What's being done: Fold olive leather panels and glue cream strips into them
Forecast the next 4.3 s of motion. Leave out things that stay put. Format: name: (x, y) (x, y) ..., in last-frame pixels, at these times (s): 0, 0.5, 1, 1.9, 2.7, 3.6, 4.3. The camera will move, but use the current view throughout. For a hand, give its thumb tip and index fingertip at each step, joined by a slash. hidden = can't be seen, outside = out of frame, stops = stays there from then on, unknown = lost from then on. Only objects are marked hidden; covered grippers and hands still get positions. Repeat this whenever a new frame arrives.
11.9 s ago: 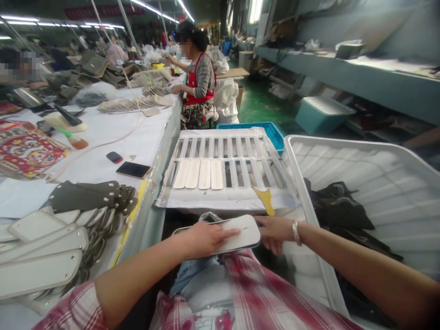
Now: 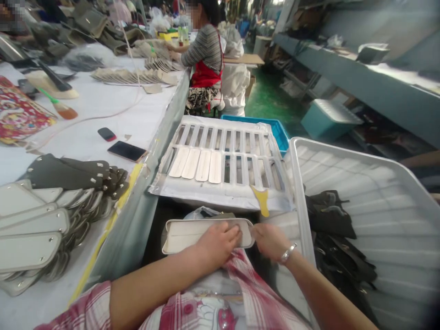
left hand: (239, 253)/(245, 234) (236, 255)/(249, 242) (236, 251)/(244, 242) (236, 248)/(244, 241) (236, 249)/(242, 242) stops
right hand: (252, 227)/(257, 242) (248, 230)/(257, 243) (246, 226)/(256, 241) (247, 214)/(254, 226) (251, 220)/(252, 234) (247, 227)/(253, 237) (248, 223)/(250, 234)

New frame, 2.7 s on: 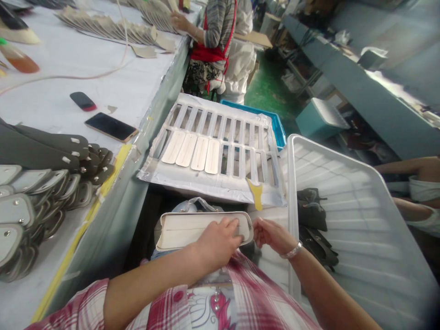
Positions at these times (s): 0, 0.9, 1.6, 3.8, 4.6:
olive leather panel: (205, 214) (204, 215) (204, 215) (207, 216) (217, 226)
long cream strip: (205, 230) (204, 230) (204, 230) (207, 231) (214, 239)
left hand: (237, 247)/(242, 239) (237, 244)/(241, 238) (237, 245)/(241, 239) (165, 227)/(164, 230) (226, 224)/(237, 222)
right hand: (255, 218)/(253, 231) (247, 223)/(252, 234) (250, 221)/(250, 231) (245, 227)/(253, 229) (246, 222)/(235, 219)

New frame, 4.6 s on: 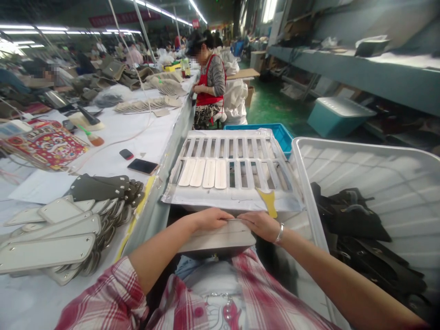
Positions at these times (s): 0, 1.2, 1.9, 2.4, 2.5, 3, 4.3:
olive leather panel: (219, 227) (215, 222) (207, 222) (212, 222) (211, 220) (213, 222) (213, 241)
long cream strip: (217, 238) (215, 236) (208, 234) (213, 234) (215, 234) (213, 233) (212, 232)
left hand: (226, 224)/(237, 223) (202, 229)/(216, 223) (180, 231)/(193, 224) (179, 231)/(187, 227) (181, 231)/(188, 226) (216, 248)/(222, 236) (226, 239)/(225, 240)
right hand: (242, 220)/(235, 221) (221, 221)/(215, 222) (192, 220)/(187, 225) (190, 223)/(186, 226) (206, 221)/(200, 222) (243, 237)/(236, 224) (234, 235)/(233, 255)

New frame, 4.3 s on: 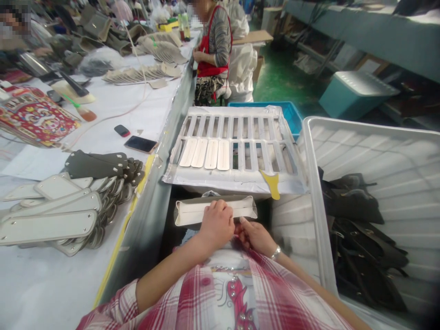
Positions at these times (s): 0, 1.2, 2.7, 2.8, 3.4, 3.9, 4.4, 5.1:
olive leather panel: (217, 220) (212, 219) (206, 216) (213, 216) (221, 222) (220, 220) (221, 221) (217, 201)
long cream strip: (216, 211) (212, 208) (206, 206) (213, 206) (216, 213) (220, 212) (220, 212) (217, 208)
yellow plastic scraper: (272, 184) (272, 184) (272, 184) (272, 184) (272, 184) (273, 181) (267, 208) (267, 208)
left hand: (231, 219)/(230, 219) (199, 219)/(195, 220) (171, 217)/(173, 213) (173, 217)/(176, 209) (230, 228)/(233, 202) (250, 226)/(245, 196) (251, 206)/(259, 201) (243, 200)/(258, 203)
right hand: (239, 215)/(237, 233) (213, 213)/(210, 231) unknown

